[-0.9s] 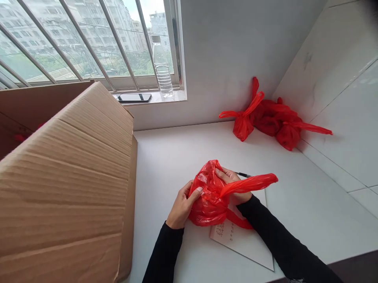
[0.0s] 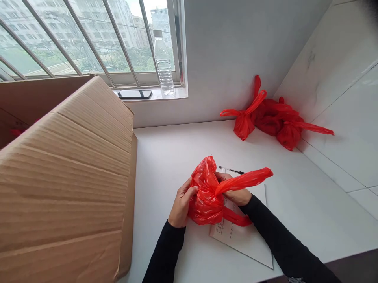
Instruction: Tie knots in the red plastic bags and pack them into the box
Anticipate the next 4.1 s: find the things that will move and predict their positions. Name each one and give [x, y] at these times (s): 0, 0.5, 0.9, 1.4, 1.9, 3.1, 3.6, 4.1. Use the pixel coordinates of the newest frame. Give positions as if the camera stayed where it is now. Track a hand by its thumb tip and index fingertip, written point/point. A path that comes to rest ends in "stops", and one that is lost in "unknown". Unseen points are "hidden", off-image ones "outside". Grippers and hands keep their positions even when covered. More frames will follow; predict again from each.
red plastic bag: [207, 194] [207, 189] [209, 184] [204, 184] [207, 175] [208, 186] [199, 179] [200, 180]
left hand: [199, 187]/[202, 177] [199, 184]/[200, 186] [201, 184]/[205, 181] [195, 181]/[198, 178] [203, 187]/[202, 173] [201, 188]/[205, 179] [190, 178]/[193, 170] [202, 189]/[203, 175]
right hand: [211, 191]/[204, 180] [212, 181]/[208, 175] [211, 176]/[210, 180] [211, 182]/[206, 182] [220, 172]/[211, 177] [216, 176]/[210, 177] [216, 173]/[211, 163] [212, 177]/[208, 170]

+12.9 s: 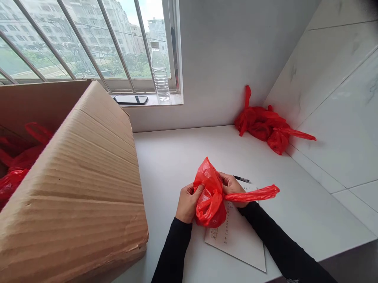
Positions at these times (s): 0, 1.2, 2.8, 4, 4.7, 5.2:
red plastic bag: [210, 197] [211, 202] [214, 188] [203, 187] [204, 179] [204, 179]
right hand: [214, 183]/[208, 177] [212, 189]/[213, 187] [216, 180]/[216, 180] [215, 179]/[214, 168] [215, 181]/[210, 176] [215, 180]/[209, 175]

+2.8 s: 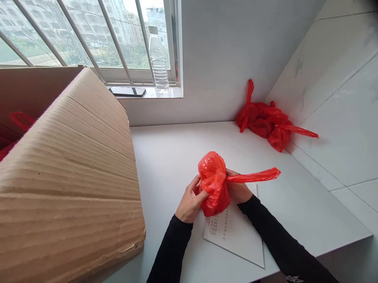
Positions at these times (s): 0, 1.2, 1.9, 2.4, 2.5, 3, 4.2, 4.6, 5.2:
red plastic bag: [213, 185] [202, 184] [203, 175] [203, 175] [204, 174] [204, 178] [196, 174] stops
left hand: [213, 186]/[212, 175] [198, 175]/[203, 178] [207, 180]/[204, 174] [214, 186]/[208, 177] [214, 186]/[207, 177] [204, 177]/[205, 176] [203, 179]/[198, 171] [204, 182]/[199, 173] [202, 178]/[200, 172]
right hand: [216, 176]/[215, 177] [215, 175]/[213, 164] [214, 177]/[209, 172] stops

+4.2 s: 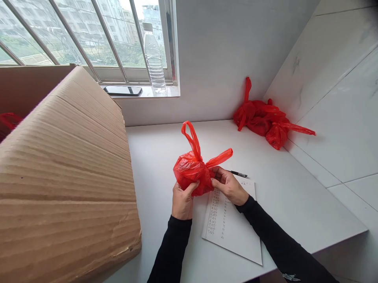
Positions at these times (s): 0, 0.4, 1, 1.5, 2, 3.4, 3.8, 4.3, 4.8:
right hand: [210, 179]/[208, 172] [210, 179]/[207, 170] [211, 177]/[207, 171] [212, 174]/[208, 170] [212, 174]/[211, 182] [211, 176]/[211, 181] [214, 170]/[212, 175] [211, 174]/[211, 174] [209, 179]/[207, 172]

